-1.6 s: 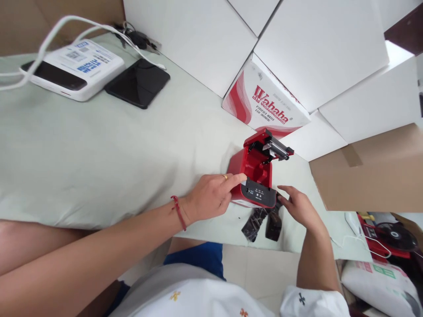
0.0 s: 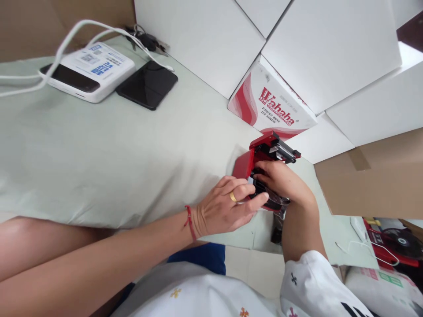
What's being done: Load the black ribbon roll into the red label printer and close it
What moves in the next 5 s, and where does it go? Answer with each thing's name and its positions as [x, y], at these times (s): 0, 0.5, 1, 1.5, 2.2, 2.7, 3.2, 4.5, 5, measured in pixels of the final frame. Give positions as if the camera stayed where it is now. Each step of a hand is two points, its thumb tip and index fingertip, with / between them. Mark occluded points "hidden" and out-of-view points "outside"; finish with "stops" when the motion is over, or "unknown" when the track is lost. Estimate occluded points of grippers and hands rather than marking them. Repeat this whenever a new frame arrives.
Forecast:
black ribbon roll: [278, 229] [278, 229] [278, 229] [278, 229] [278, 229] [278, 229] [278, 229] [278, 229] [295, 228]
black ribbon roll: [263, 185] [265, 191] [269, 196] [267, 188] [267, 188] [267, 188] [267, 188] [267, 220] [256, 225]
left hand: [253, 205]/[266, 196] [252, 202]/[261, 204] [254, 203]/[262, 207] [245, 186]/[270, 167] [237, 181]/[254, 183] [239, 178]/[249, 188] [237, 179]/[251, 187] [230, 183]/[248, 179] [232, 187]/[252, 181]
right hand: [257, 175]/[256, 179] [279, 161]/[272, 158] [285, 174]/[274, 166] [274, 186]/[263, 182] [299, 263]/[291, 259] unknown

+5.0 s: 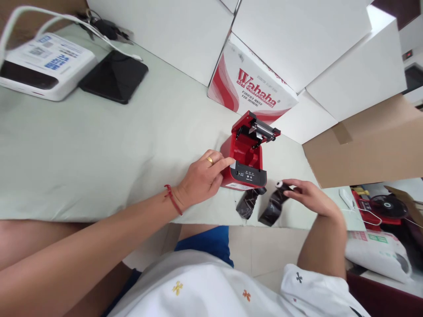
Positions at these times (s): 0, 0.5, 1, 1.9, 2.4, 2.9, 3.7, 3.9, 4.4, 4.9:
black ribbon roll: [278, 199] [256, 163] [244, 168] [251, 175] [255, 179] [255, 179] [255, 179] [255, 179] [249, 181] [248, 181]
left hand: [218, 172]/[235, 162] [216, 175]/[235, 163] [214, 175]/[233, 163] [215, 174]/[234, 161] [215, 175]/[233, 164] [214, 169]/[233, 143] [215, 165]/[241, 148] [212, 164]/[237, 154] [213, 166]/[240, 164] [213, 169]/[232, 166]
right hand: [284, 191]/[278, 185] [260, 159]/[252, 150] [247, 159]/[236, 155] [247, 162]/[239, 159] [291, 138]/[285, 127] [273, 171]/[261, 162] [265, 174]/[258, 166] [265, 177]/[258, 167] [262, 187]/[252, 180] [261, 183]/[252, 180]

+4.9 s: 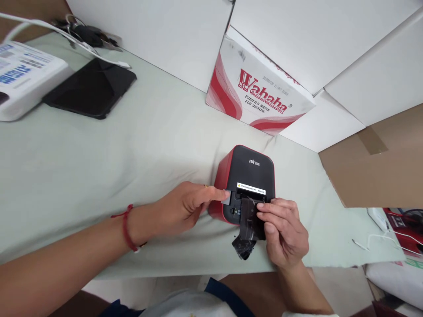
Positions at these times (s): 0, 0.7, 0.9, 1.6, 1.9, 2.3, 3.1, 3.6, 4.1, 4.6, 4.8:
black ribbon roll: [251, 219] [246, 191] [245, 191] [250, 197] [242, 195] [242, 192] [285, 242] [269, 296] stops
black ribbon roll: [244, 247] [244, 247] [244, 247] [244, 247] [244, 247] [244, 247] [244, 247] [252, 240] [268, 211] [249, 192] [251, 201]
left hand: [206, 197]/[230, 195] [208, 198]/[231, 198] [208, 198]/[230, 198] [204, 197]/[231, 194] [204, 198]/[231, 194] [204, 198]/[231, 193] [202, 199]/[230, 192] [202, 198]/[230, 192] [202, 199]/[230, 192] [206, 200]/[232, 193] [218, 213]/[245, 212]
right hand: [269, 221]/[257, 218] [257, 185]/[247, 177] [254, 184]/[243, 178] [255, 178]/[247, 168] [252, 180]/[246, 171] [253, 178]/[248, 165] [295, 215]/[293, 207] [271, 218]/[264, 204] [276, 205]/[264, 186] [251, 184]/[238, 178] [249, 182]/[237, 181]

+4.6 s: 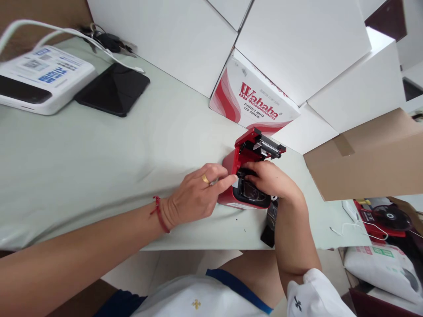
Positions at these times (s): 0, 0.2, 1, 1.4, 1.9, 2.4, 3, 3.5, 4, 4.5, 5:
black ribbon roll: [269, 227] [269, 227] [269, 227] [269, 227] [269, 227] [269, 227] [269, 227] [269, 227] [269, 227] [273, 215] [262, 187]
black ribbon roll: [249, 181] [251, 187] [253, 200] [251, 195] [251, 195] [250, 197] [249, 186] [251, 180] [295, 204] [286, 219] [286, 219]
left hand: [215, 186]/[238, 179] [226, 196]/[248, 194] [230, 204]/[249, 205] [213, 185]/[242, 170] [218, 185]/[239, 182] [216, 183]/[235, 185] [216, 185]/[235, 185] [213, 188]/[236, 182] [210, 191]/[236, 180] stops
right hand: [249, 176]/[238, 172] [248, 175]/[238, 174] [268, 184]/[258, 172] [265, 188]/[254, 179] [263, 190]/[255, 180] [262, 208]/[255, 201] [261, 171]/[255, 171] [250, 176]/[245, 168] [302, 201]/[299, 198] [278, 203]/[277, 198] [264, 182]/[257, 174]

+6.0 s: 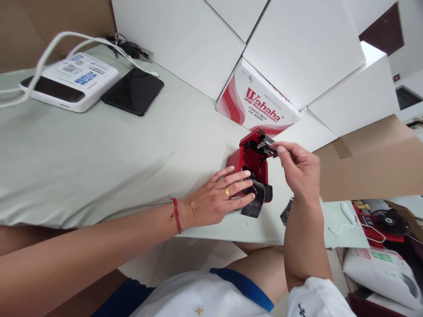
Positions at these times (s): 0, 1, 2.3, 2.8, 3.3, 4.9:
black ribbon roll: [252, 189] [261, 195] [252, 197] [255, 186] [250, 182] [278, 222]
left hand: [230, 198]/[253, 198] [219, 179]/[250, 162] [220, 179]/[241, 179] [221, 181]/[237, 179] [220, 183]/[239, 179] [221, 184]/[242, 175]
right hand: [277, 149]/[271, 145] [271, 183]/[262, 176] [262, 206]/[258, 198] [268, 188]/[261, 188] [252, 176]/[247, 173] unknown

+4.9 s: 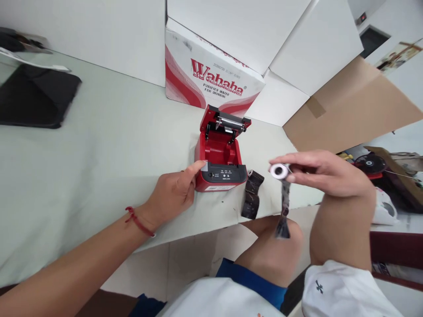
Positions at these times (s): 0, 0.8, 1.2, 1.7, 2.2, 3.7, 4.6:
black ribbon roll: hidden [217, 169] [221, 168] [220, 179] [222, 180] [221, 176] [215, 169]
left hand: [188, 180]/[207, 163] [189, 179]/[205, 157] [189, 180]/[207, 160] [205, 189]/[225, 182] [208, 188]/[229, 188] [190, 171]/[208, 167] [188, 175]/[205, 168]

